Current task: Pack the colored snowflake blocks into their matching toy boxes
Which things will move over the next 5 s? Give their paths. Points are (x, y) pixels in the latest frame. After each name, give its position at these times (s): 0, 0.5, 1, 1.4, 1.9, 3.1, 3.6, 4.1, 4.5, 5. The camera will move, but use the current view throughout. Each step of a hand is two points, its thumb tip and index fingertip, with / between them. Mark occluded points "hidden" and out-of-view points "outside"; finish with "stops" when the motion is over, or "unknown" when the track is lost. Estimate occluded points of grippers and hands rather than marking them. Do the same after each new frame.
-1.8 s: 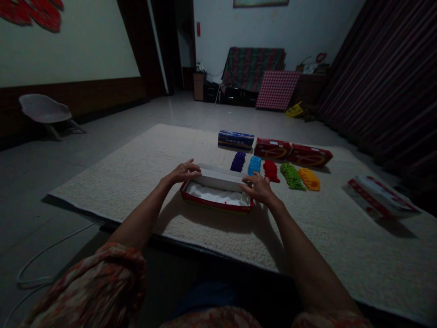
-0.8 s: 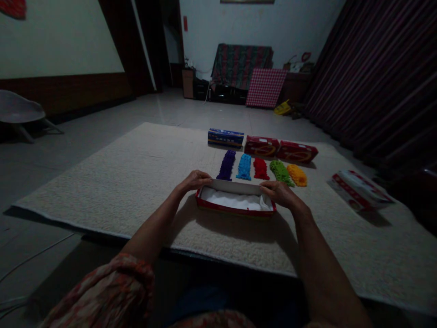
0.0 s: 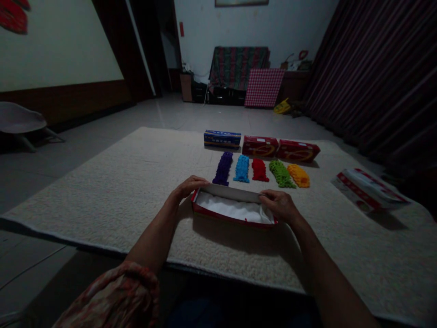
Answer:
open red cardboard box with white lining: (234, 207) (222, 210) (223, 212) (223, 206) (223, 206) (184, 185) (184, 186) (179, 183) stops
right hand: (260, 197)/(257, 199) (251, 195)/(247, 193) (253, 207)/(248, 204) (252, 196)/(248, 196) (251, 194)/(248, 195) (212, 175)/(209, 174) (214, 175)/(210, 176) (209, 172)/(205, 176) (206, 168)/(202, 172) (207, 169)/(203, 173)

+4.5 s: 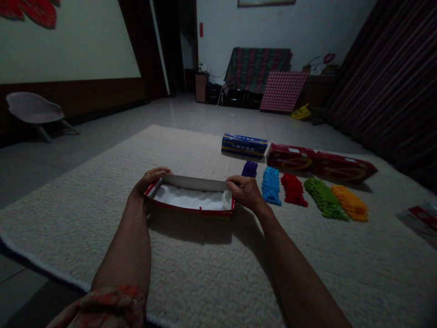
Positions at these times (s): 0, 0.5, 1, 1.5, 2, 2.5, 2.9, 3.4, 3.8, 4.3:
open red cardboard box with white lining: (190, 197) (192, 197) (192, 191) (197, 179) stops
small bunch of purple snowflake blocks: hidden hidden (243, 201) (243, 201) (243, 201) (243, 201) (244, 199) (255, 210) (254, 211) (249, 212)
left hand: (168, 173)/(170, 173) (170, 176)/(171, 174) (171, 172)/(171, 171) (179, 162)/(178, 161) stops
right hand: (230, 184)/(224, 188) (230, 185)/(224, 190) (251, 175)/(247, 180) (255, 185)/(250, 185) (247, 201)/(244, 191) (249, 201)/(246, 193) (249, 202)/(245, 197) (260, 208)/(259, 208) (261, 208)/(257, 206) (248, 192)/(246, 184)

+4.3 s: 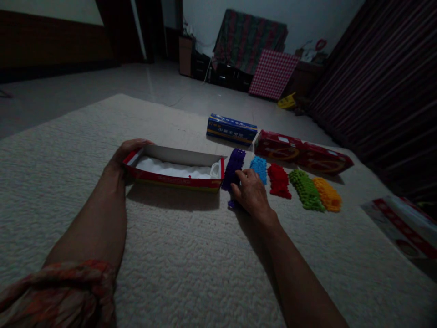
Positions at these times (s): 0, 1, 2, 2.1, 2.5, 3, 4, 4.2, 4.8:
purple snowflake block: (231, 185) (233, 184) (173, 155) (162, 165) (160, 170) stops
right hand: (234, 183)/(232, 175) (237, 185)/(232, 178) (183, 157)/(179, 154) (171, 164)/(164, 162) (166, 170)/(162, 170) (172, 166)/(167, 166) (242, 178)/(242, 174) stops

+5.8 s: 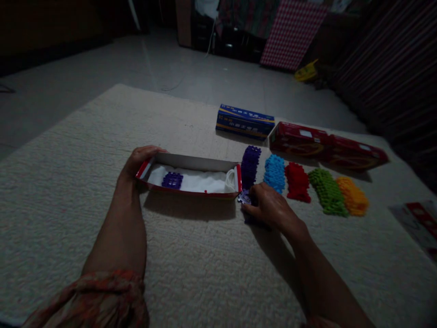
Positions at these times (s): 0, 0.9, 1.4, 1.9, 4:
purple snowflake block: (247, 198) (194, 178) (193, 182) stops
right hand: (246, 204)/(251, 199) (196, 184)/(193, 177) (197, 181)/(196, 176) (259, 178)/(255, 174) (245, 203)/(248, 198)

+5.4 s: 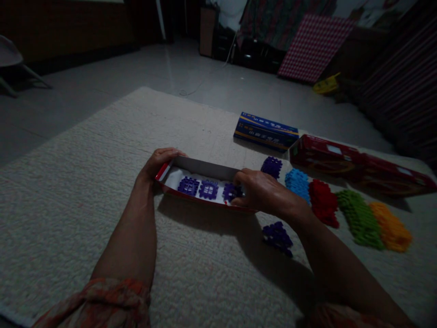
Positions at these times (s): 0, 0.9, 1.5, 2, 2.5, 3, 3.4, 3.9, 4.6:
purple snowflake block: hidden hidden hidden hidden hidden (267, 190) (279, 188) (210, 181) (210, 189)
right hand: (236, 199)/(237, 190) (283, 189)/(276, 189) (243, 195)/(231, 201) (240, 195)/(230, 201) (278, 189)/(272, 184) (272, 190)/(266, 185) (284, 182)/(280, 180) (213, 175)/(211, 175) (215, 182)/(213, 185)

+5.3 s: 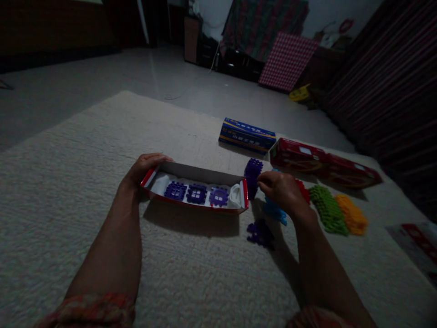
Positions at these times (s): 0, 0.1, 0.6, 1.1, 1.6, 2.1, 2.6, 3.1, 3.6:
purple snowflake block: hidden hidden (251, 188) (243, 179) (216, 195) stops
right hand: (262, 183)/(258, 183) (258, 188)/(254, 185) (253, 187)/(250, 187) (248, 174)/(247, 174) (218, 190)/(217, 190) (222, 189)/(222, 193) (263, 174)/(259, 176) (254, 185)/(251, 182) (257, 187)/(254, 185)

